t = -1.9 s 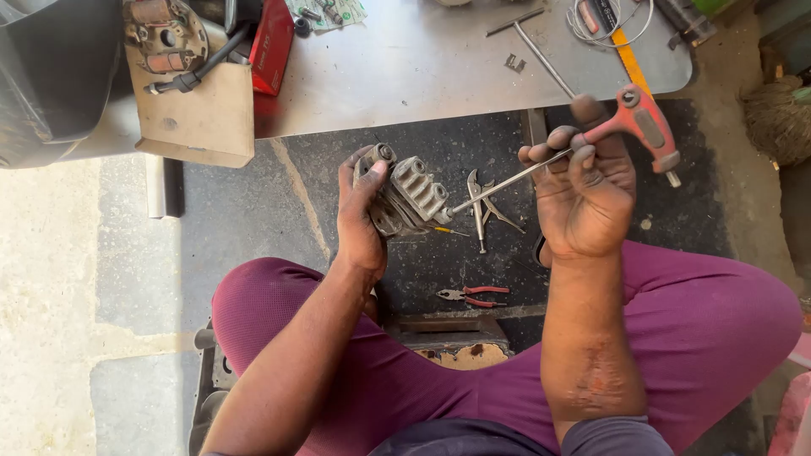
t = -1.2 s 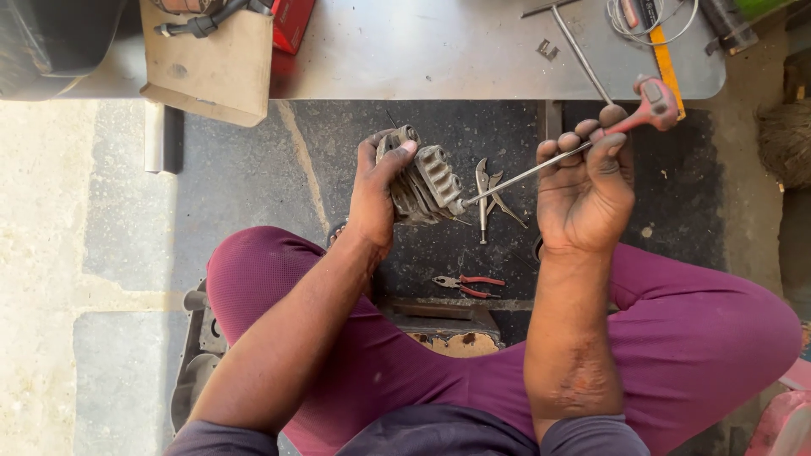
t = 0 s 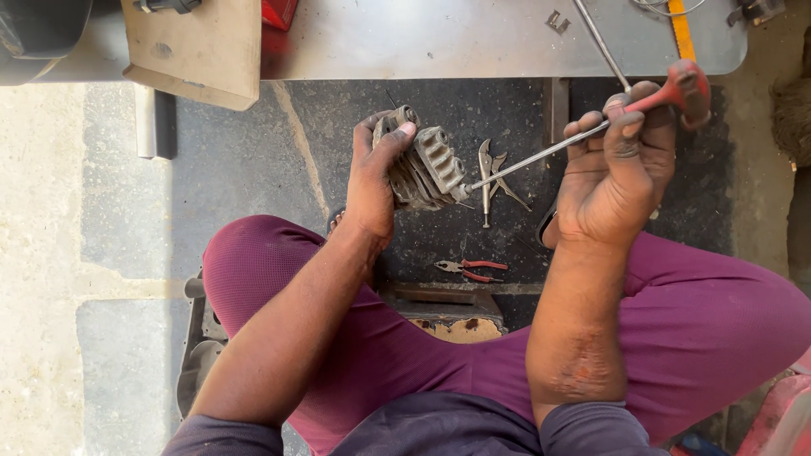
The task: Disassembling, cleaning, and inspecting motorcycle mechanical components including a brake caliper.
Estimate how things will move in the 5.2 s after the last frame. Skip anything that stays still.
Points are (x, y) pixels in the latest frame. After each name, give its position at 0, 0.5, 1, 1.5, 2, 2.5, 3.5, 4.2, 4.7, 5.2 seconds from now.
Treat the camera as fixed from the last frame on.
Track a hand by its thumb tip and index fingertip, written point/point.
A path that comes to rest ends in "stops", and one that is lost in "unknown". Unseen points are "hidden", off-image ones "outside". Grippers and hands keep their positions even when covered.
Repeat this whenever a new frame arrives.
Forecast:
grey metal brake caliper: (421, 162) (428, 171) (435, 179) (412, 157) (422, 162) (428, 167) (416, 152) (409, 139) (356, 121) (362, 122)
red T-handle hex key: (608, 124) (629, 150) (710, 125) (486, 213) (492, 230) stops
worn brake pads: (419, 176) (420, 186) (398, 194) (389, 180) (383, 189) (389, 190) (402, 163) (419, 150) (465, 162) (451, 159)
small steel retaining pin: (466, 187) (472, 199) (477, 207) (474, 202) (472, 197) (479, 201) hidden hidden hidden hidden
left hand: (402, 130)/(391, 113) (408, 136)/(402, 125) (412, 132)/(408, 129) (410, 132)/(383, 106) (418, 136)/(391, 107) (418, 135)/(396, 114) (378, 126)/(386, 129) (354, 119)/(368, 107) (280, 109)/(336, 78) (288, 107)/(337, 90)
right hand: (626, 118)/(635, 101) (639, 133)/(635, 103) (708, 98)/(678, 91) (487, 194)/(476, 195) (466, 195)/(476, 196) (492, 192)/(496, 200) (454, 208)/(463, 185) (457, 178)/(470, 169) (481, 173)/(486, 177) (443, 220)/(451, 211)

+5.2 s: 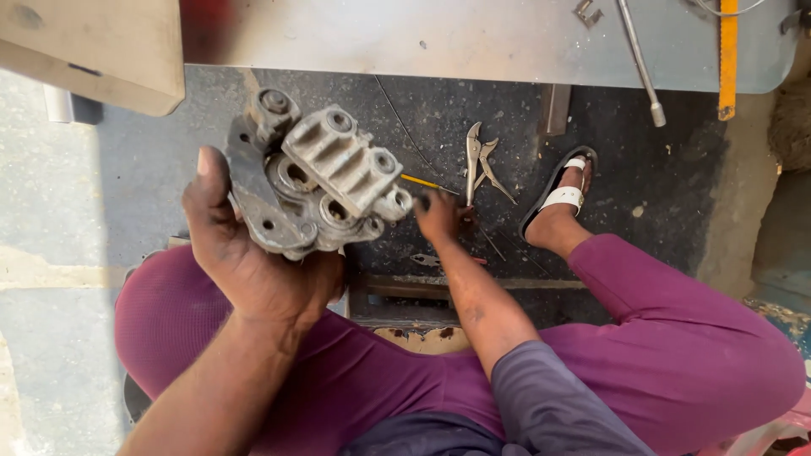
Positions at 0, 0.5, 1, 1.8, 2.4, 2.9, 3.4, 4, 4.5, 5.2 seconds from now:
grey metal brake caliper: (317, 175) (333, 152) (314, 167) (420, 224) (476, 278) (474, 276) (465, 282) (457, 286) (454, 285) (449, 283)
small metal spring clip: (588, 13) (588, 13) (588, 13) (571, 223) (540, 242) (514, 257) (506, 263) (492, 256) (488, 259) (482, 256)
worn brake pads: (421, 192) (393, 209) (367, 225) stops
left hand: (195, 159)/(275, 123) (215, 135)/(296, 112) (205, 148)/(264, 114) (354, 172)/(445, 177) (449, 238)/(489, 204) (459, 238)/(480, 208) (453, 240)/(475, 218) (444, 232)/(465, 223) (444, 229)/(466, 225) (442, 233)/(455, 225)
right hand: (415, 203)/(424, 194) (473, 194)/(482, 190) (493, 112)/(500, 125) (596, 228)/(603, 216) (556, 244)/(568, 239) (543, 256)/(532, 261) (519, 261)/(558, 271) (503, 257)/(526, 262) (499, 263)/(530, 277) (500, 255)/(507, 255)

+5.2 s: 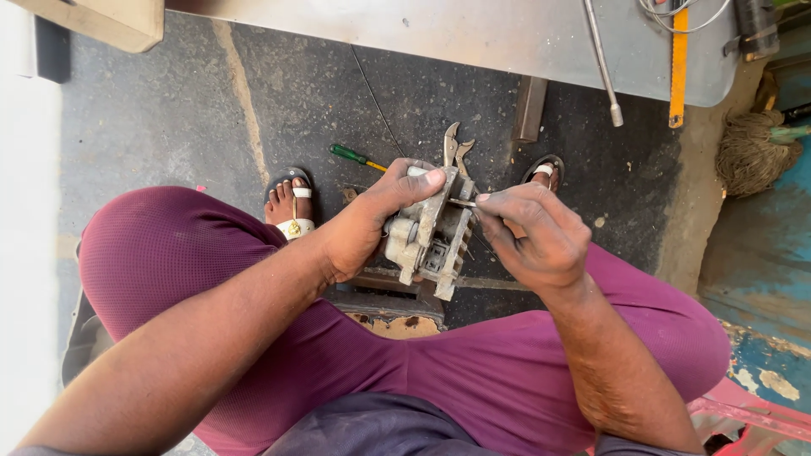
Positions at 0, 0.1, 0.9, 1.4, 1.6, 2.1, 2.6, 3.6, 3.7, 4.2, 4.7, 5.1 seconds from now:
grey metal brake caliper: (431, 228) (432, 229) (437, 236) (437, 236) (437, 234) (440, 238) (434, 240) (433, 239) (433, 239) (432, 241) stops
small metal spring clip: (464, 203) (464, 202) (484, 206) (498, 200) (482, 206) (476, 209) (470, 211) (482, 202) (485, 202) (492, 203) (495, 209) (502, 218)
left hand: (430, 170)/(440, 180) (430, 173)/(442, 179) (435, 177)/(450, 180) (435, 177)/(448, 183) (438, 174)/(449, 185) (442, 180)/(451, 186) (439, 182)/(446, 190) (429, 177)/(444, 190) (431, 177)/(446, 189) (428, 181)/(444, 190) (428, 190)/(438, 194) (429, 199)/(443, 198)
right hand: (480, 206)/(487, 201) (478, 206)/(487, 196) (491, 209)/(504, 202) (509, 206)/(498, 190) (493, 217)/(499, 200) (491, 216)/(498, 203) (484, 219)/(493, 210) (482, 221)/(483, 210) (483, 222)/(482, 212) (484, 218)/(490, 215) (480, 233)/(484, 222) (495, 235)/(487, 229)

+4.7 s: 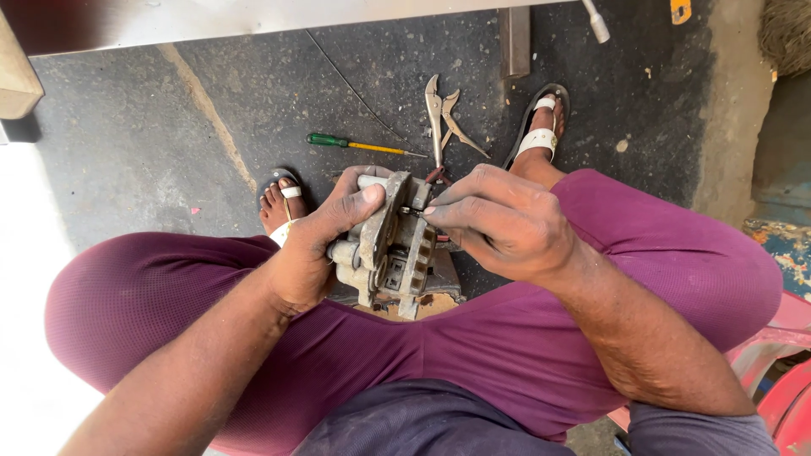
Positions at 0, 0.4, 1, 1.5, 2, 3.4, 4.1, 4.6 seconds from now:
grey metal brake caliper: (387, 243) (395, 242) (402, 240) (396, 234) (387, 210) (364, 181) (360, 191) (374, 195)
steel T-handle socket wrench: (593, 15) (593, 15) (593, 15) (593, 15) (593, 15) (452, 372) outside outside
small metal spring clip: (416, 212) (427, 218) (433, 211) (423, 203) (464, 145) outside stops
left hand: (369, 186)/(395, 182) (375, 195)/(402, 184) (380, 186)/(405, 181) (376, 186)/(397, 180) (344, 166)/(372, 151) (379, 209)/(365, 99) (368, 229)/(367, 120) (383, 233)/(382, 132)
right hand: (441, 221)/(437, 211) (459, 219)/(443, 217) (450, 214)/(452, 207) (445, 197)/(440, 190) (491, 152)/(476, 144) (576, 312)/(588, 276) (546, 318)/(528, 291) (564, 342)/(542, 319)

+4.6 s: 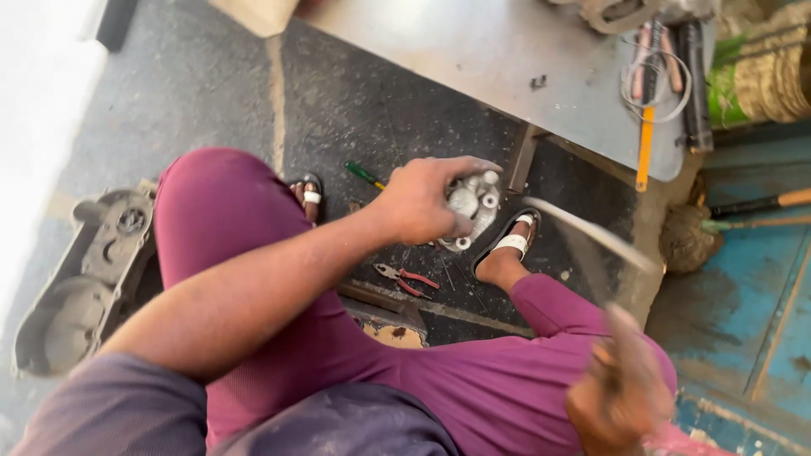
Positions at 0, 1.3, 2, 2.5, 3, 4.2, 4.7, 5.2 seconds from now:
grey metal brake caliper: (470, 205) (468, 199) (452, 161) (457, 174) (459, 186) (467, 223) (462, 223) (457, 223)
steel T-handle socket wrench: (602, 291) (524, 276) (584, 115) (604, 109) stops
small metal spring clip: (539, 82) (539, 82) (539, 82) (539, 82) (537, 139) (505, 197) (496, 199) (496, 195)
left hand: (467, 233)/(493, 167) (464, 226)/(490, 167) (450, 161)/(448, 114) (439, 145)/(473, 137) (443, 153)/(470, 142) (460, 191)/(476, 182) (457, 190)/(472, 187) (451, 191)/(467, 185)
right hand: (582, 334)/(589, 297) (561, 342)/(561, 313) (599, 160)/(602, 142) (537, 110)/(540, 76) (537, 143)/(557, 131) (510, 217)/(517, 201) (510, 214)/(511, 203) (498, 209)/(505, 197)

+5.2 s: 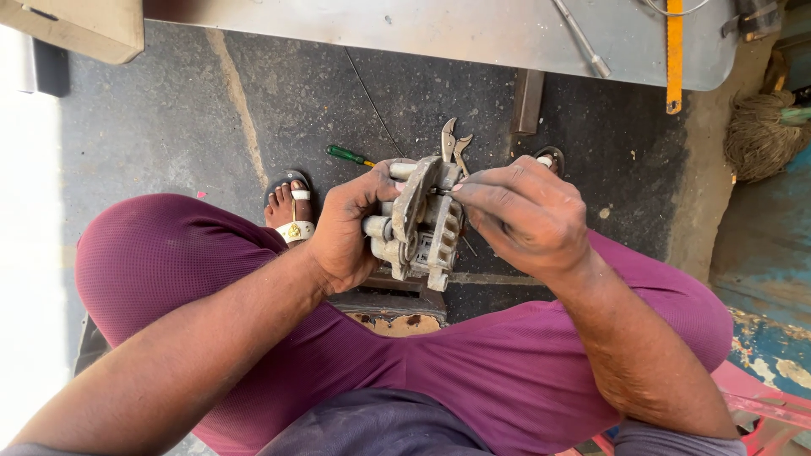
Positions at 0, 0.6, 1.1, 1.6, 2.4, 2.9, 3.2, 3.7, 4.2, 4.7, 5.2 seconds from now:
grey metal brake caliper: (418, 222) (421, 230) (419, 233) (421, 236) (413, 236) (416, 234) (418, 223) (437, 237) (435, 237) (442, 237) (436, 258)
small metal spring clip: (445, 190) (451, 202) (451, 206) (458, 213) (458, 216) (457, 216) hidden hidden hidden hidden hidden
left hand: (397, 187)/(428, 167) (396, 199)/(431, 178) (397, 202)/(432, 177) (412, 214)/(427, 178) (393, 219)/(419, 179) (400, 217)/(424, 179) (410, 212)/(421, 172) (433, 236)/(435, 176) (429, 229)/(441, 177) (434, 230)/(448, 182) (442, 249)/(439, 197)
right hand: (463, 198)/(462, 187) (469, 211)/(470, 203) (475, 210)/(467, 209) (477, 207)/(479, 205) (465, 217)/(475, 210) (473, 219)/(473, 215) (451, 246)/(473, 172) (429, 291)/(446, 186) (427, 292)/(448, 191) (427, 294)/(455, 193) (432, 298)/(454, 223)

